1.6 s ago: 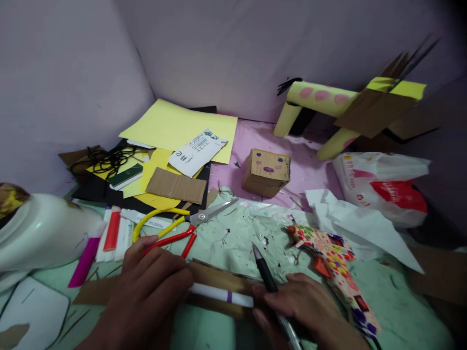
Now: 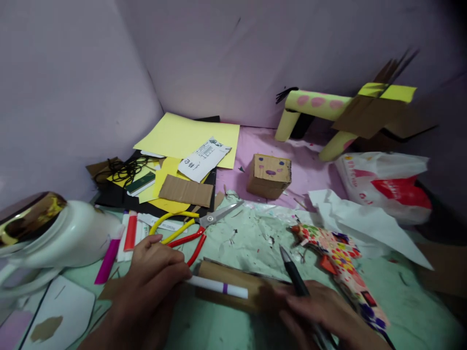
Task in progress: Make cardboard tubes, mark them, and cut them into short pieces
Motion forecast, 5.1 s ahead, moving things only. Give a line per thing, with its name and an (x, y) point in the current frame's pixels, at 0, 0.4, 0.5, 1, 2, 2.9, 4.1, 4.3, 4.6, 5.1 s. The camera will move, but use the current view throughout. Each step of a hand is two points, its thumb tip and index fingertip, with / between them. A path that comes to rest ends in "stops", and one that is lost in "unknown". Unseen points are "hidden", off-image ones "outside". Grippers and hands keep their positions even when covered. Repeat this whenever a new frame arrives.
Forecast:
black pen: (305, 299) (307, 299) (308, 299) (312, 299) hidden (360, 339) (359, 340) (361, 341) (358, 340) (354, 346)
brown cardboard tube: (244, 289) (241, 286) (241, 285) (247, 284) (254, 292) (260, 289) (253, 288) stops
left hand: (177, 276)/(191, 281) (184, 272)/(196, 281) (183, 272)/(196, 281) (187, 272)/(200, 278) (182, 274)/(199, 278) (183, 272)/(200, 280) stops

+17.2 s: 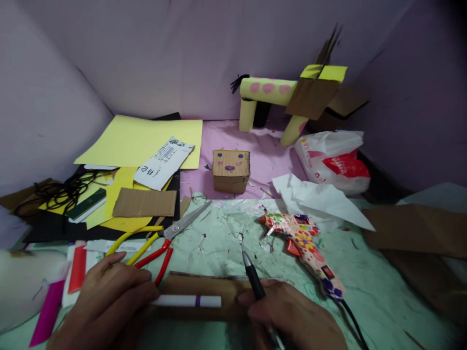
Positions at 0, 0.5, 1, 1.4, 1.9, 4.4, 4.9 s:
black pen: (279, 301) (298, 301) (313, 289) (282, 257) (442, 261) (315, 204) (337, 177)
white marker with purple band: (172, 300) (157, 267) (160, 257) (160, 255) (156, 259) (159, 255) (159, 255)
brown cardboard tube: (217, 295) (219, 304) (220, 311) (220, 311) (220, 311) (220, 311) hidden
left hand: (145, 295)/(161, 299) (135, 279)/(139, 271) (145, 267)/(151, 260) (140, 270)/(153, 259) (139, 291)/(149, 283) (328, 319)/(326, 294) (330, 279)/(316, 267)

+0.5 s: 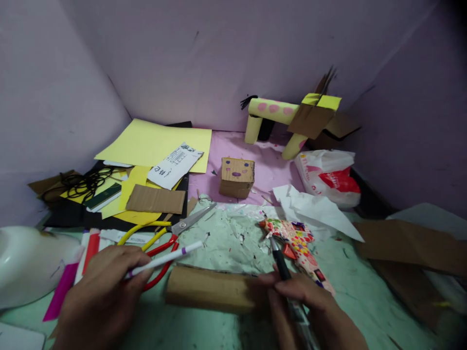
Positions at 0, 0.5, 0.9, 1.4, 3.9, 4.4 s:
black pen: (292, 292) (305, 282) (279, 257) (402, 254) (311, 213) (331, 190)
white marker with purple band: (162, 261) (165, 251) (166, 249) (164, 251) (166, 248) (166, 248)
left hand: (143, 267)/(147, 261) (154, 257)/(159, 251) (150, 259)/(161, 251) (151, 275)/(158, 270) (319, 321)/(318, 298) (322, 284)/(310, 272)
right hand: (282, 304)/(271, 294) (284, 266)/(278, 244) (273, 239)/(249, 238) (375, 238)/(333, 218) (309, 208)/(289, 204) (338, 184)/(320, 173)

